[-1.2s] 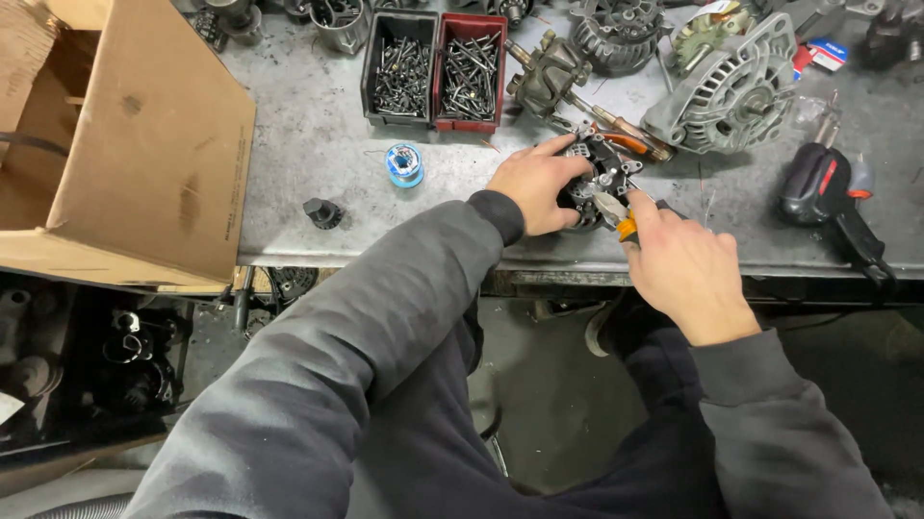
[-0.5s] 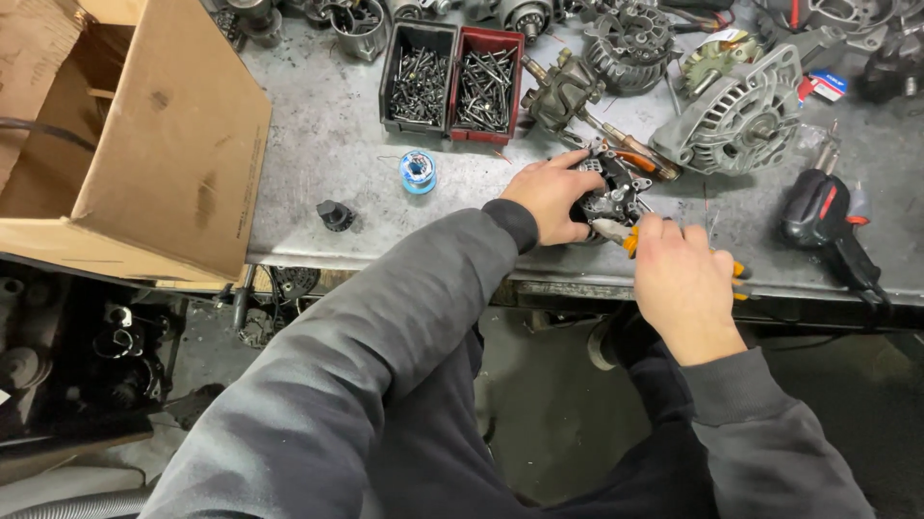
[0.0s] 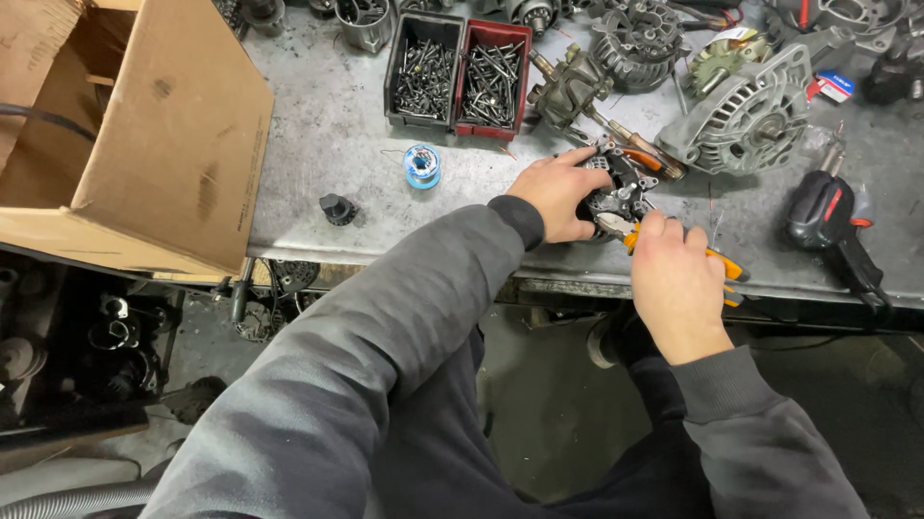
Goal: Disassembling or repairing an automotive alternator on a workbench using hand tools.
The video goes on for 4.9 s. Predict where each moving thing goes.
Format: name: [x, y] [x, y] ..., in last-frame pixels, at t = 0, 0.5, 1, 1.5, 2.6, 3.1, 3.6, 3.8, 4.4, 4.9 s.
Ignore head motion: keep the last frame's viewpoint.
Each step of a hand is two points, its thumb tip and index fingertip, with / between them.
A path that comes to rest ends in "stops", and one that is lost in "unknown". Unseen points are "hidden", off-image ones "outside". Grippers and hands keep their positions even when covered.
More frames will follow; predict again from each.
orange-handled pliers: [635, 238] [633, 237] [628, 238] [649, 224] [656, 239] [672, 222] [673, 224] [670, 226] [659, 236] [637, 228]
left hand: [589, 229]/[605, 186] [587, 228]/[605, 187] [585, 227]/[602, 187] [588, 227]/[605, 187] [579, 239]/[601, 163] [596, 233]/[593, 155] [560, 228]/[583, 149] [567, 225]/[586, 146] [584, 231]/[575, 150] [585, 233]/[580, 150]
right hand: [653, 250]/[660, 232] [651, 262]/[654, 238] [638, 261]/[650, 250] [640, 248]/[660, 237] [632, 248]/[653, 237] [646, 226]/[671, 224] [647, 228]/[672, 228] [645, 231]/[670, 228] [652, 259]/[673, 222] [657, 248]/[656, 210]

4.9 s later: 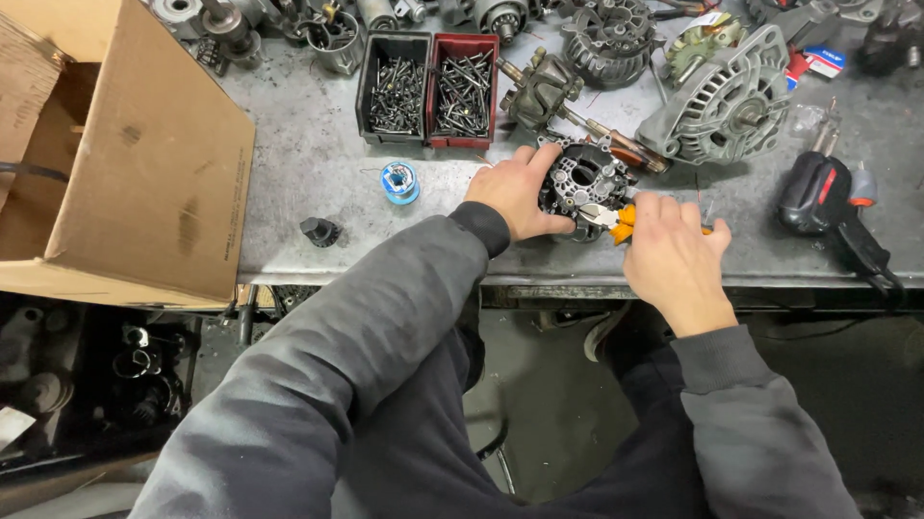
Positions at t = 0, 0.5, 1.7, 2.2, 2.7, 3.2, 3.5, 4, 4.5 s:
orange-handled pliers: [624, 223] [621, 220] [618, 222] [619, 221] [663, 211] [672, 225] [672, 225] [674, 227] [710, 219]
left hand: [569, 232]/[558, 148] [568, 232]/[559, 146] [568, 231]/[559, 145] [567, 231]/[560, 144] [552, 234]/[559, 148] [546, 214]/[557, 154] [548, 214]/[556, 152] [547, 212]/[556, 154] [542, 191]/[523, 179]
right hand: [646, 242]/[642, 203] [644, 241]/[640, 217] [630, 248]/[637, 220] [635, 235]/[638, 224] [654, 223]/[676, 211] [659, 242]/[689, 227] [657, 243]/[686, 227] [657, 247]/[689, 231] [704, 242]/[727, 218]

